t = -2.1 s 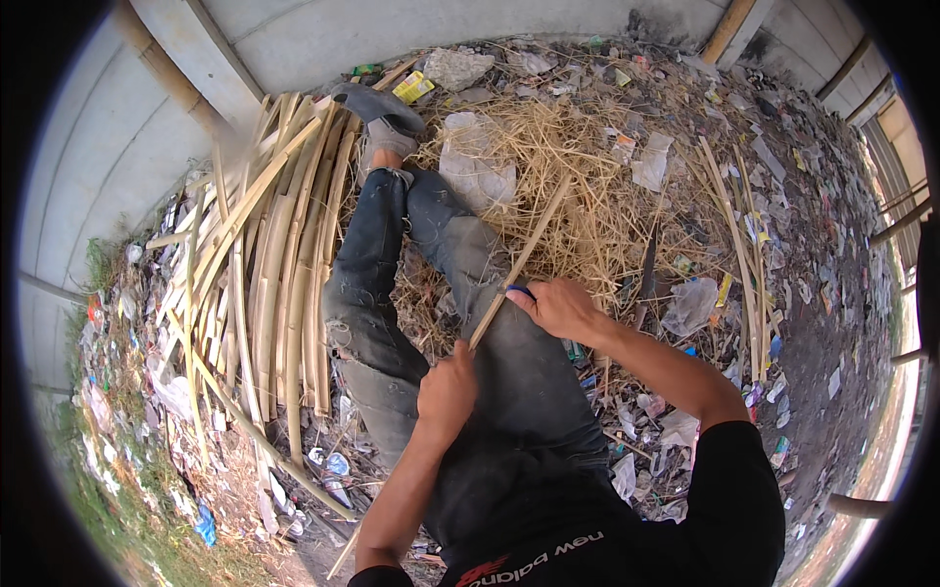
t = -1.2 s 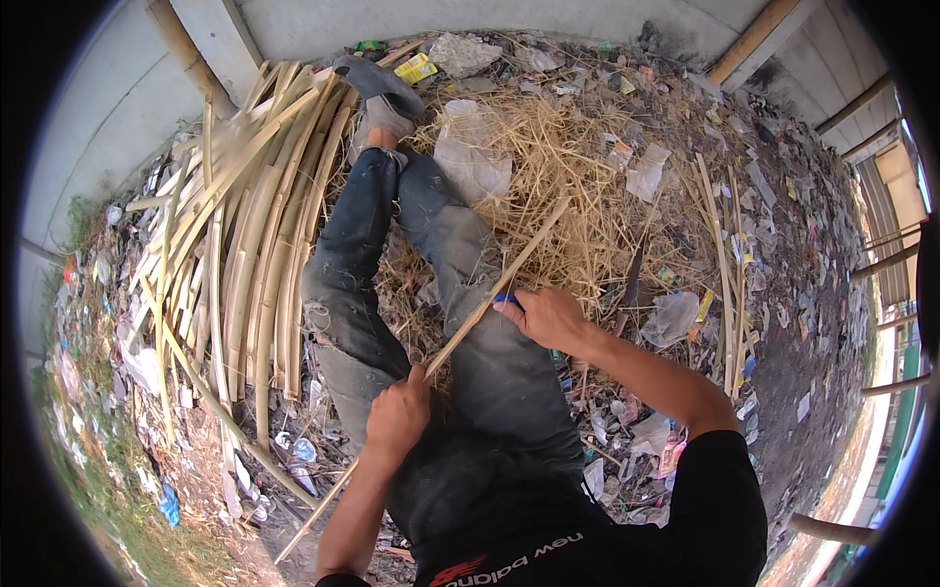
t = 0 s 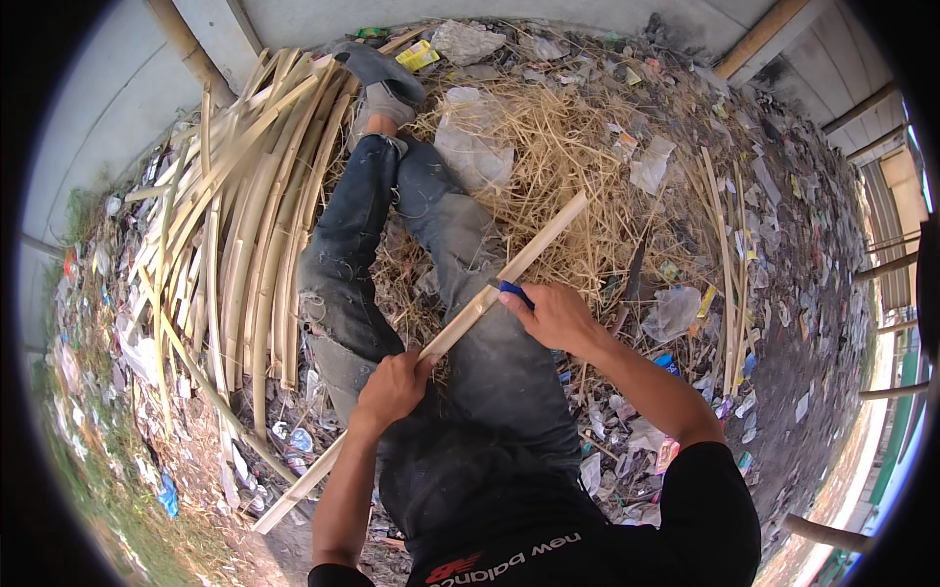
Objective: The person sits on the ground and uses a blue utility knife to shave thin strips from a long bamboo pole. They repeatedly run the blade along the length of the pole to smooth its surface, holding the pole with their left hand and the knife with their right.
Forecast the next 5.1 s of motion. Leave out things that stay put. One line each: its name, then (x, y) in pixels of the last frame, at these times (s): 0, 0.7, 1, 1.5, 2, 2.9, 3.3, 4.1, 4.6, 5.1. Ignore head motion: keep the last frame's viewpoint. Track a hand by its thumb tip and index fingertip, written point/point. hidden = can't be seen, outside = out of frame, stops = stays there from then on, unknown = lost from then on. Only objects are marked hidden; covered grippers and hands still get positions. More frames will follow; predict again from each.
long split bamboo strip: (444, 342) (451, 354) (462, 358) (471, 341) (436, 393) (305, 163) (362, 143) (403, 137) (378, 180) (414, 164)
blue utility knife: (519, 293) (579, 228) (537, 263) (526, 293) (503, 317) (363, 35) (395, 82) (439, 79) (395, 196) (490, 53)
left hand: (429, 360)/(415, 372) (419, 401)/(410, 414) (440, 419)/(427, 395) (468, 386)/(451, 346) (428, 434)/(429, 393) (318, 314)/(350, 279) (344, 310)/(369, 285) (389, 262)/(405, 257) (380, 216)/(386, 221) (384, 253)/(396, 254)
right hand: (513, 291)/(533, 302) (559, 228)/(550, 232) (509, 277)/(505, 253) (495, 314)/(491, 299) (459, 342)/(475, 342) (317, 26)/(342, 62) (379, 59)/(363, 94) (410, 73)/(417, 99) (376, 196)/(410, 204) (471, 50)/(493, 83)

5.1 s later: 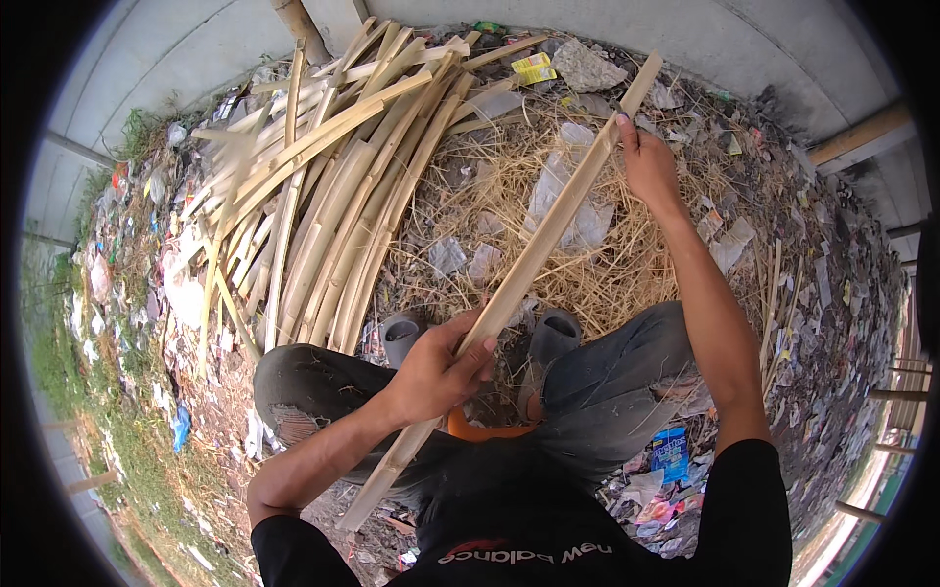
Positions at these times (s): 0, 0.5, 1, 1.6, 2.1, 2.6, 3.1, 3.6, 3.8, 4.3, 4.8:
long split bamboo strip: (536, 254) (500, 237) (560, 202) (465, 181) (468, 162) (491, 167) (526, 173) (516, 160) (520, 160) (603, 150) (558, 135)
blue utility knife: (624, 126) (531, 209) (620, 135) (454, 323) (454, 317) (491, 231) (494, 259) (489, 259) (529, 187) (667, 125) (568, 183)
left hand: (492, 341)/(498, 335) (482, 328)/(485, 294) (482, 356)/(489, 349) (437, 344)/(443, 352) (432, 345)/(442, 350) (437, 349)/(445, 354) (444, 369)/(453, 370) (434, 365)/(440, 363) (438, 366)/(442, 364) (451, 394)/(457, 390) (433, 373)/(427, 363)
right hand: (608, 119)/(618, 155) (493, 203)/(506, 226) (596, 117)/(595, 146) (435, 337)/(469, 319) (440, 313)/(473, 293) (464, 245)/(506, 240) (477, 262)/(513, 257) (480, 258)/(514, 251) (521, 180)/(554, 205) (667, 126)/(659, 160) (557, 179)/(573, 198)

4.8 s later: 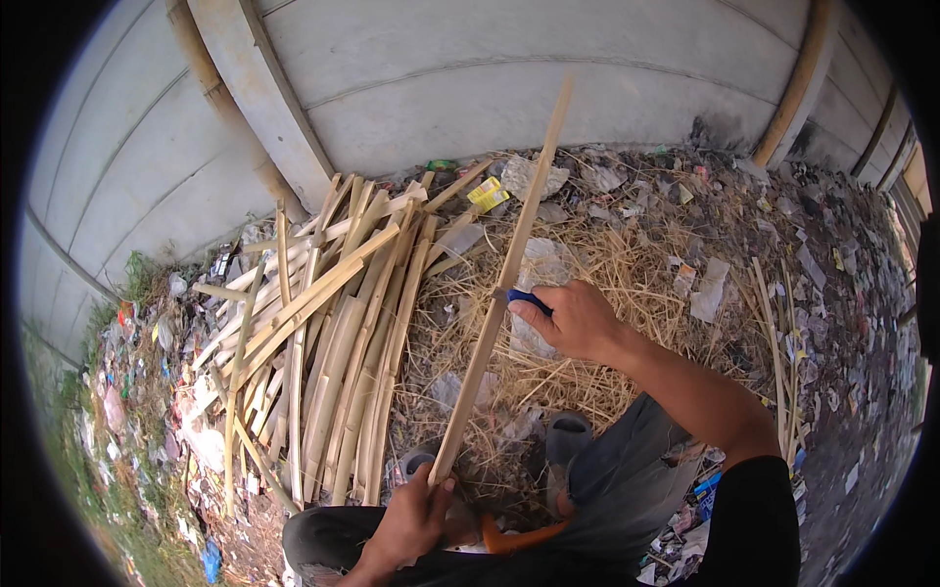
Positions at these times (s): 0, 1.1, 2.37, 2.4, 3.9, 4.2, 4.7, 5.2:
long split bamboo strip: (514, 261) (574, 297) (510, 260) (506, 262) (476, 272) (472, 274) (468, 273) (468, 282)
blue utility knife: (532, 301) (624, 223) (521, 290) (515, 299) (489, 349) (475, 366) (471, 394) (471, 376)
left hand: (452, 487)/(445, 480) (470, 495)/(462, 485) (455, 468)/(450, 460) (455, 467)/(450, 460) (450, 463)/(447, 463) (448, 460)/(443, 463) (450, 457)/(444, 463) (445, 460)/(447, 452)
right hand: (520, 301)/(541, 311) (616, 216)/(628, 251) (483, 312)/(503, 315) (477, 323)/(498, 321) (467, 358)/(493, 368) (452, 396)/(481, 397) (445, 408)/(475, 406) (454, 379)/(479, 392)

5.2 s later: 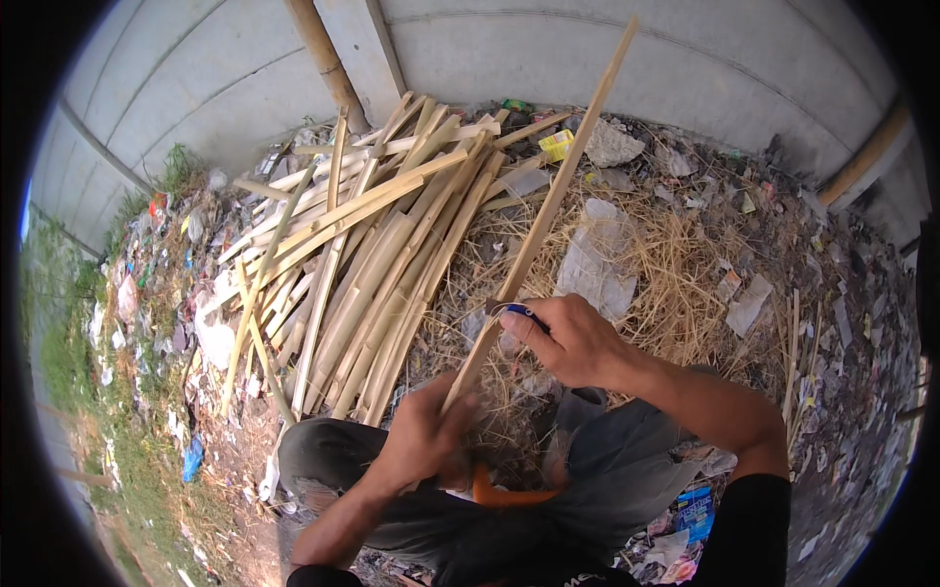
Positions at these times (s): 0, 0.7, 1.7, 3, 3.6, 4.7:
long split bamboo strip: (543, 219) (523, 208) (536, 208) (532, 233) stops
blue utility knife: (526, 316) (498, 391) (515, 308) (496, 364) (537, 282) (525, 291)
right hand: (510, 313)/(527, 335) (486, 378)/(512, 384) (485, 349)/(505, 362) (466, 374)/(497, 388) (516, 287)/(534, 306) (506, 287)/(526, 312)

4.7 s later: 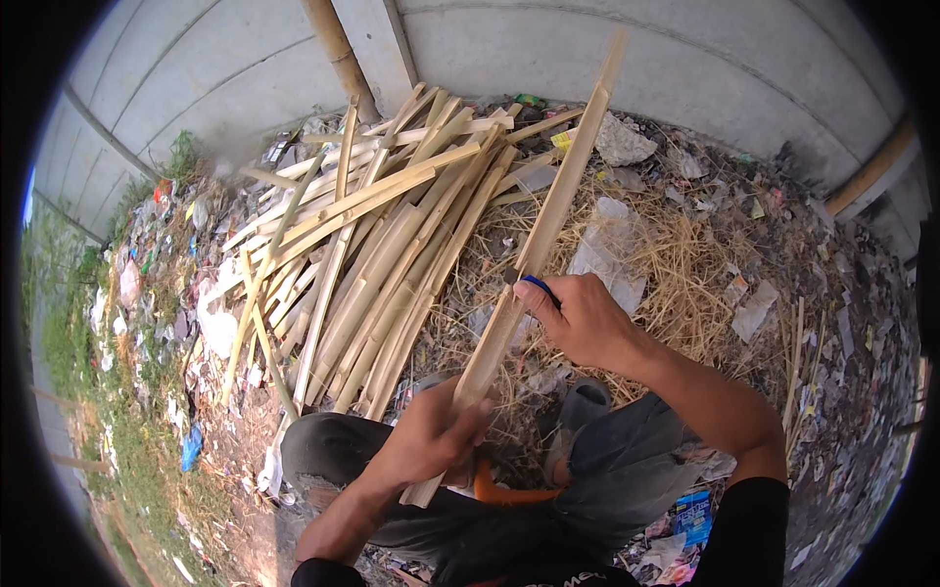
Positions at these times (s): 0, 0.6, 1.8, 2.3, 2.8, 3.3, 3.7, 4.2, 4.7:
long split bamboo strip: (548, 225) (540, 214) (542, 208) (535, 209) (528, 205) (556, 211) (543, 206) (507, 214) (510, 213)
blue utility knife: (540, 289) (526, 299) (514, 319) (521, 295) (504, 327) (555, 273) (540, 287) (509, 346) (505, 351)
left hand: (491, 405)/(495, 396) (489, 400)/(491, 392) (488, 390)/(477, 396) (482, 392)/(474, 400) (483, 389)/(474, 398) (486, 395)/(472, 356) (490, 398)/(477, 356) (481, 390)/(470, 357) (474, 394)/(457, 354)
right hand: (522, 284)/(539, 310) (503, 307)/(526, 329) (492, 329)/(511, 347) (488, 324)/(514, 335) (480, 345)/(506, 355) (526, 275)/(545, 297) (502, 307)/(527, 310) (490, 355)/(512, 350) (485, 365)/(512, 367)

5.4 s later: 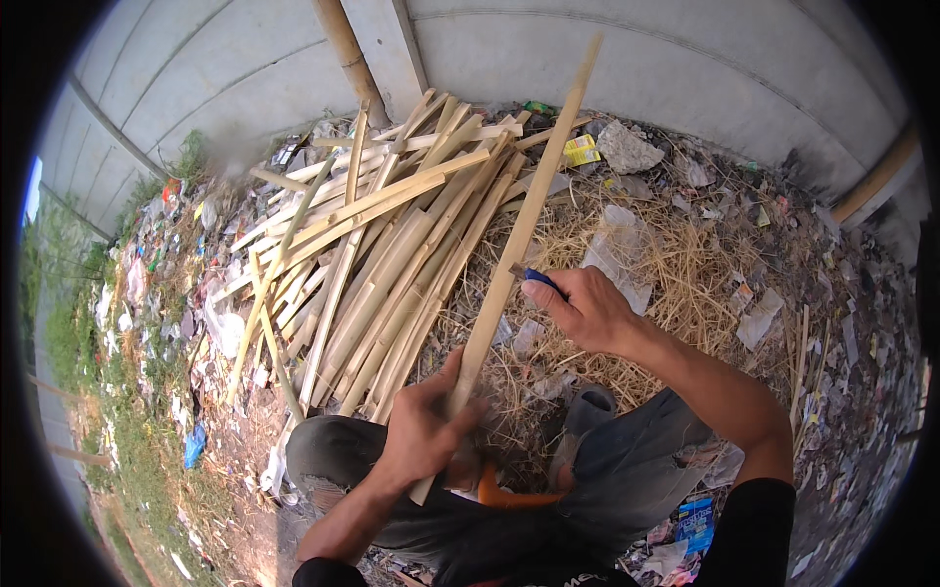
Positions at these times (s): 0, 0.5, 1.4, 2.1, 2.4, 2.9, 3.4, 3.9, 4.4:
long split bamboo strip: (523, 229) (529, 224) (665, 241) (623, 202) (604, 208) (651, 218) (601, 206) (602, 203) (592, 200)
blue utility knife: (545, 282) (507, 370) (680, 248) (638, 245) (624, 239) (573, 279) (587, 306) (601, 279) (613, 251)
left hand: (479, 407)/(455, 360) (474, 407)/(450, 350) (483, 457)/(489, 399) (491, 433)/(478, 378) (487, 428)/(475, 375) (481, 444)/(488, 379) (466, 434)/(464, 369) (464, 440)/(463, 371) (461, 443)/(456, 377)
right hand: (518, 304)/(539, 320) (497, 365)/(522, 357) (726, 180)/(674, 181) (608, 237)/(589, 234) (610, 247)/(612, 266) (579, 275)/(596, 294) (574, 301)/(596, 308) (581, 287)/(597, 300) (584, 268)/(606, 283)

